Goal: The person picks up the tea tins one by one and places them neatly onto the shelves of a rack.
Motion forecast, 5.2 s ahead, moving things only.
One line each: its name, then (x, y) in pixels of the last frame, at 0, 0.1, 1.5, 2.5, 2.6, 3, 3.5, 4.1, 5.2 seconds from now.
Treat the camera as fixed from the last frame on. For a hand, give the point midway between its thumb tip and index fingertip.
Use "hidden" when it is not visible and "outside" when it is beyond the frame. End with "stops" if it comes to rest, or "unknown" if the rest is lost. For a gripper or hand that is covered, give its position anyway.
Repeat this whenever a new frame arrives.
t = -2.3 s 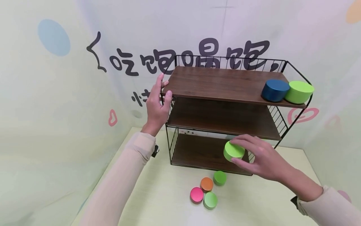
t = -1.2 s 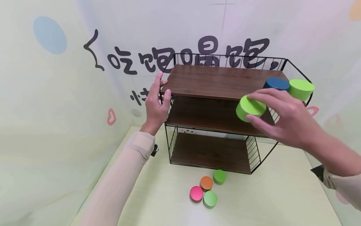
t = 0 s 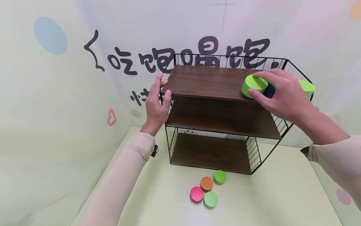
right hand: (247, 85) (246, 85) (257, 86) (236, 134) (233, 138) (225, 150) (220, 157) (218, 164) (216, 173)

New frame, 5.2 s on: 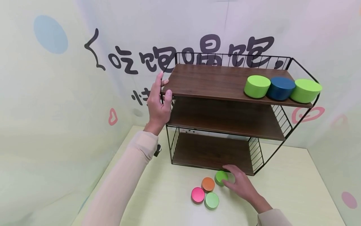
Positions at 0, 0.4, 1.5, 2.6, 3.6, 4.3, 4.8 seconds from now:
green round tea tin: (221, 178) (221, 178) (222, 178) (224, 176) (220, 169) (221, 163) (221, 158)
right hand: (217, 173) (217, 175) (216, 177) (218, 175) (214, 169) (215, 163) (215, 157)

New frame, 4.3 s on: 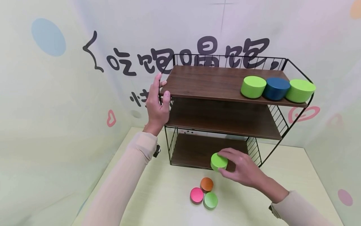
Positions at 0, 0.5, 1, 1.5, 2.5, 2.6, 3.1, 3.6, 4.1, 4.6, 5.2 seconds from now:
green round tea tin: (219, 162) (219, 157) (222, 145) (223, 130) (231, 91) (232, 89) stops
right hand: (213, 163) (213, 157) (216, 145) (218, 131) (227, 90) (227, 88) (227, 83) (225, 85) (226, 84) (230, 79) (232, 98)

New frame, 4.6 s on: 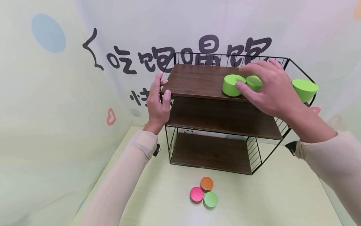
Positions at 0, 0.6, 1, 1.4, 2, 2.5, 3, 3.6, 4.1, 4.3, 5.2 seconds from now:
right hand: (233, 79) (235, 98) (226, 117) (217, 138) (208, 160) (204, 174) (204, 182) (205, 189) (206, 196) (206, 197) (204, 201)

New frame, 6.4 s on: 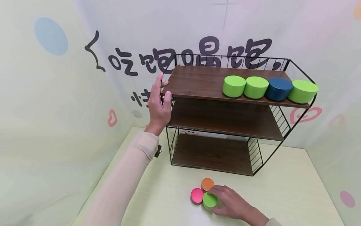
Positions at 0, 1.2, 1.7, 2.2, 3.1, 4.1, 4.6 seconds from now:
green round tea tin: (210, 200) (215, 169) (216, 160) (215, 151) (208, 136) (207, 103) (210, 87)
right hand: (204, 201) (209, 171) (211, 162) (209, 152) (203, 138) (202, 105) (205, 88)

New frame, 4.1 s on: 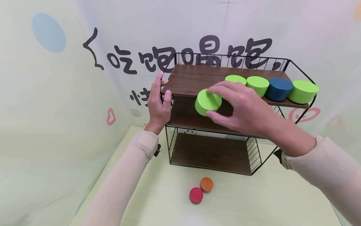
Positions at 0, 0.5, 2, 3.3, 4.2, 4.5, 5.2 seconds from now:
green round tea tin: (208, 102) (212, 86) (213, 85) stops
right hand: (203, 105) (206, 88) (207, 83) (213, 92) (204, 139) (203, 148) (201, 164)

